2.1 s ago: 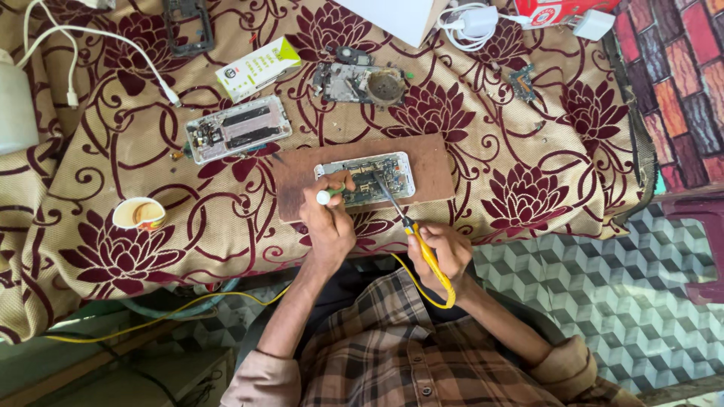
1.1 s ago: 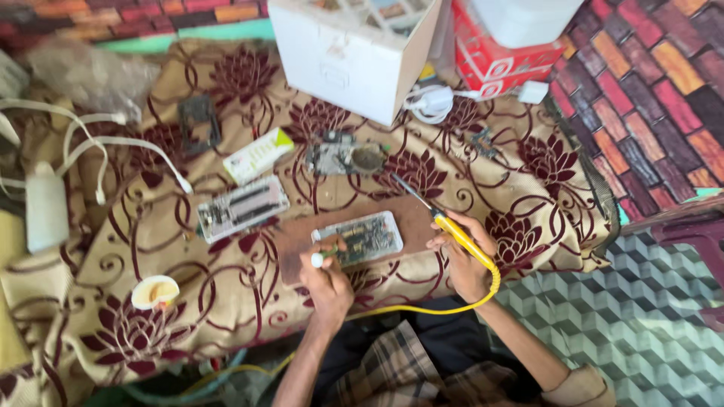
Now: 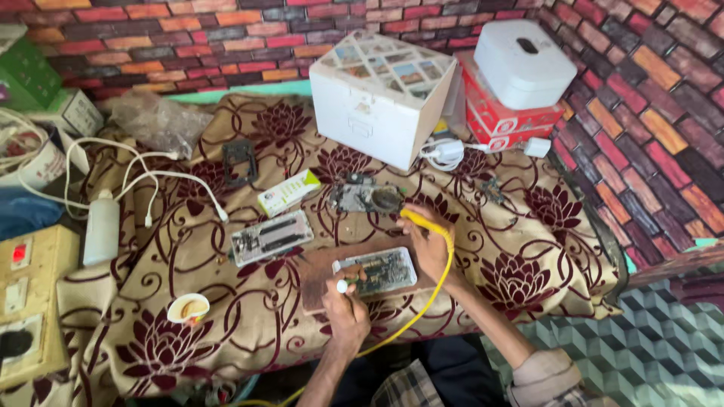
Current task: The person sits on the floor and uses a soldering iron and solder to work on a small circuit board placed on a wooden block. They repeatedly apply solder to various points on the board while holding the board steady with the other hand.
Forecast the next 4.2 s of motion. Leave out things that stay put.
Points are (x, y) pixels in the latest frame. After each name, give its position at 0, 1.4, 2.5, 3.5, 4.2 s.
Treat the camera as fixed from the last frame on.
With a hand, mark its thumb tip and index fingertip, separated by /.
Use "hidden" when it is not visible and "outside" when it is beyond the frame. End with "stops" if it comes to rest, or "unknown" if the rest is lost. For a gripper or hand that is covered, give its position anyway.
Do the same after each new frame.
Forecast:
yellow soldering iron: (416, 218) (460, 276) (457, 286) (438, 310) (439, 311)
right hand: (408, 222)/(407, 205) (458, 270)/(449, 268) (455, 282)/(448, 276) (430, 309)/(429, 298) (433, 305)/(434, 299)

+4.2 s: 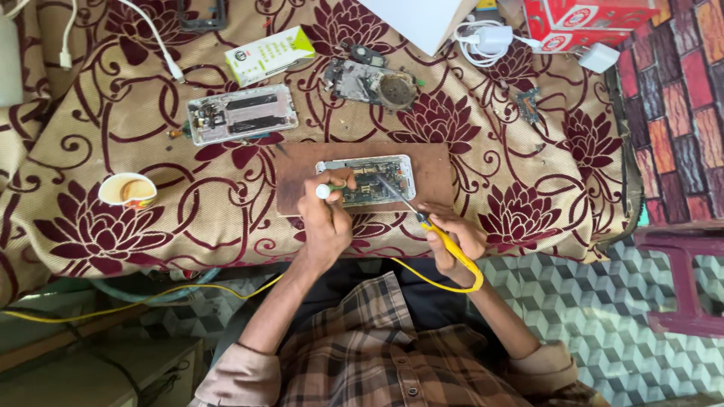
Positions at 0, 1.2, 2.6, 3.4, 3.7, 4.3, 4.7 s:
yellow soldering iron: (438, 233) (430, 242) (432, 239) (439, 238) (436, 239) (425, 242) (419, 242)
right hand: (433, 226)/(435, 219) (426, 227)/(429, 232) (434, 230)/(432, 230) (437, 226)/(438, 227) (437, 231)/(436, 231) (424, 229)/(426, 238) (421, 230)/(424, 237)

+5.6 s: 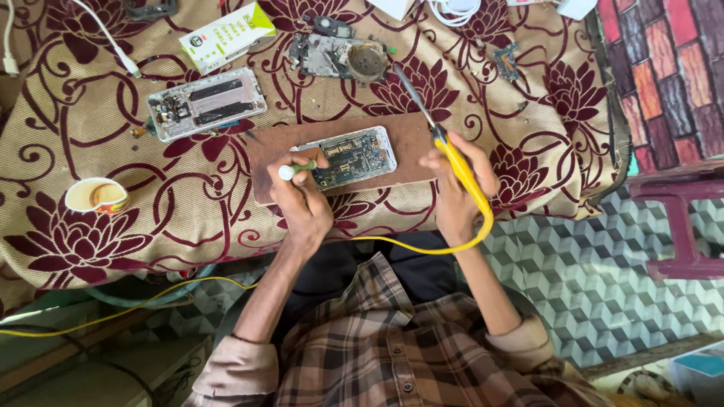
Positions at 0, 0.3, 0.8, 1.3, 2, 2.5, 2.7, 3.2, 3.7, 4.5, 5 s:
yellow soldering iron: (449, 153) (447, 123) (447, 121) (446, 122) (442, 127) (436, 136) (451, 111) (417, 80) (410, 84) stops
green screwdriver with white cap: (295, 170) (289, 173) (281, 171) (301, 167) (302, 163) (305, 154) (299, 159) (320, 167) (324, 160) (310, 130) (312, 123)
left hand: (301, 165)/(303, 163) (291, 171)/(296, 165) (278, 177)/(287, 163) (296, 171)/(304, 161) (299, 165)/(310, 159) (305, 156)/(310, 148) (300, 163)/(304, 152) (319, 166)/(327, 163) (320, 158)/(327, 157) (308, 129)/(318, 130) (308, 118)/(321, 122)
right hand: (439, 156)/(453, 134) (435, 125)/(444, 102) (437, 120)/(437, 104) (434, 123)/(436, 107) (434, 125)/(432, 111) (430, 135)/(431, 124) (449, 105)/(447, 100) (404, 76)/(407, 74) (398, 79)/(399, 76) (393, 85)/(394, 85) (397, 83)/(396, 77)

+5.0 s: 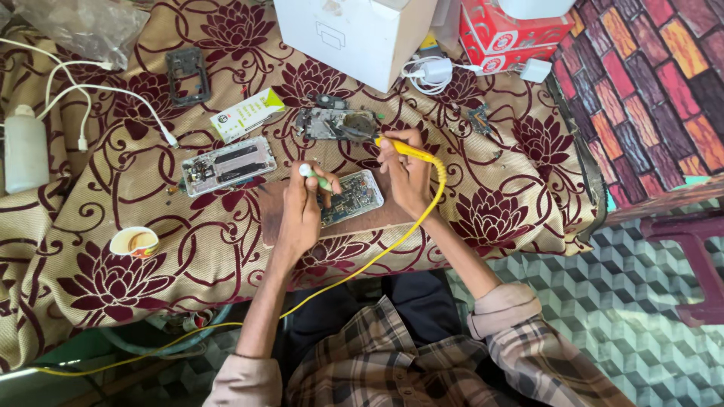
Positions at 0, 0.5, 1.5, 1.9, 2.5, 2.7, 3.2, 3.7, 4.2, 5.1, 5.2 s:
yellow soldering iron: (394, 145) (406, 146) (410, 145) (397, 144) (398, 146) (421, 145) (452, 220) (443, 219) (434, 221) (415, 210) (414, 200)
green screwdriver with white cap: (315, 176) (328, 164) (308, 192) (308, 191) (308, 194) (308, 193) (316, 203) (311, 200) stops
white phone with exposed circuit board: (340, 200) (352, 206) (349, 209) stops
left hand: (311, 172)/(323, 175) (322, 159)/(335, 166) (306, 189)/(313, 187) (307, 189)/(314, 189) (311, 193)/(315, 190) (310, 195)/(313, 191) (317, 202)/(316, 199) (313, 200)/(314, 199) (313, 204)/(316, 194) stops
right hand: (384, 144)/(385, 140) (397, 142)/(399, 140) (401, 141)/(402, 140) (387, 142)/(388, 142) (387, 143)/(388, 142) (422, 141)/(413, 135) (463, 215)/(447, 209) (447, 218)/(435, 209) (436, 222)/(427, 213) (407, 200)/(415, 209) (403, 190)/(414, 202)

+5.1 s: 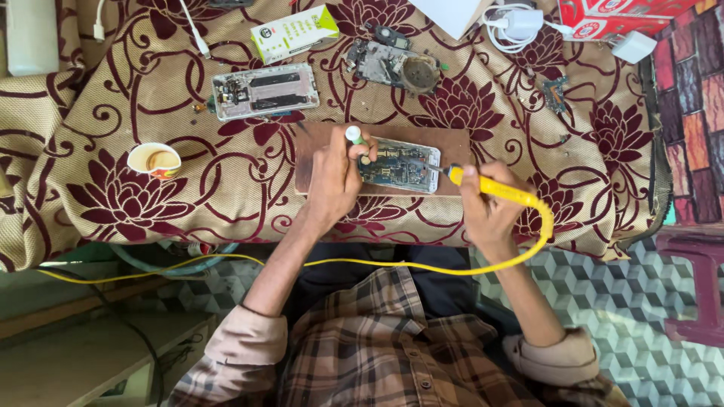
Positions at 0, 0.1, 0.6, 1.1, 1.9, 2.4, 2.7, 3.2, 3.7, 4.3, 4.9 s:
yellow soldering iron: (473, 181) (475, 170) (479, 137) (475, 156) (482, 99) (475, 100) (512, 138) (491, 188) (489, 188) (488, 183) (495, 186)
right hand: (466, 168)/(472, 180) (466, 155)/(475, 172) (462, 130)/(463, 136) (462, 142)/(467, 167) (475, 91)/(474, 93) (465, 98)/(466, 96) (525, 133)/(508, 134) (497, 184)/(485, 176) (496, 183)/(482, 177) (496, 179)/(481, 174) (509, 184)/(491, 180)

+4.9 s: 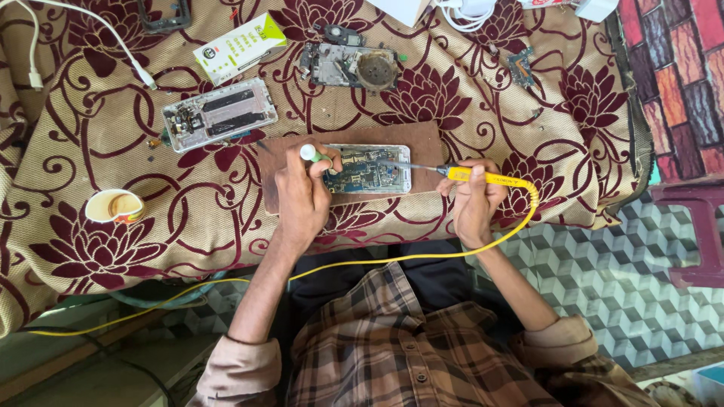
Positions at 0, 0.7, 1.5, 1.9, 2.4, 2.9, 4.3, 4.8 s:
yellow soldering iron: (467, 174) (474, 165) (464, 142) (460, 148) (462, 149) (448, 153) (424, 138) (389, 120)
right hand: (480, 170)/(463, 168) (481, 164)/(470, 155) (492, 138)/(478, 131) (489, 144)/(473, 135) (491, 144)/(474, 137) (471, 144)/(458, 139) (425, 125)/(424, 127) (370, 132)/(388, 125)

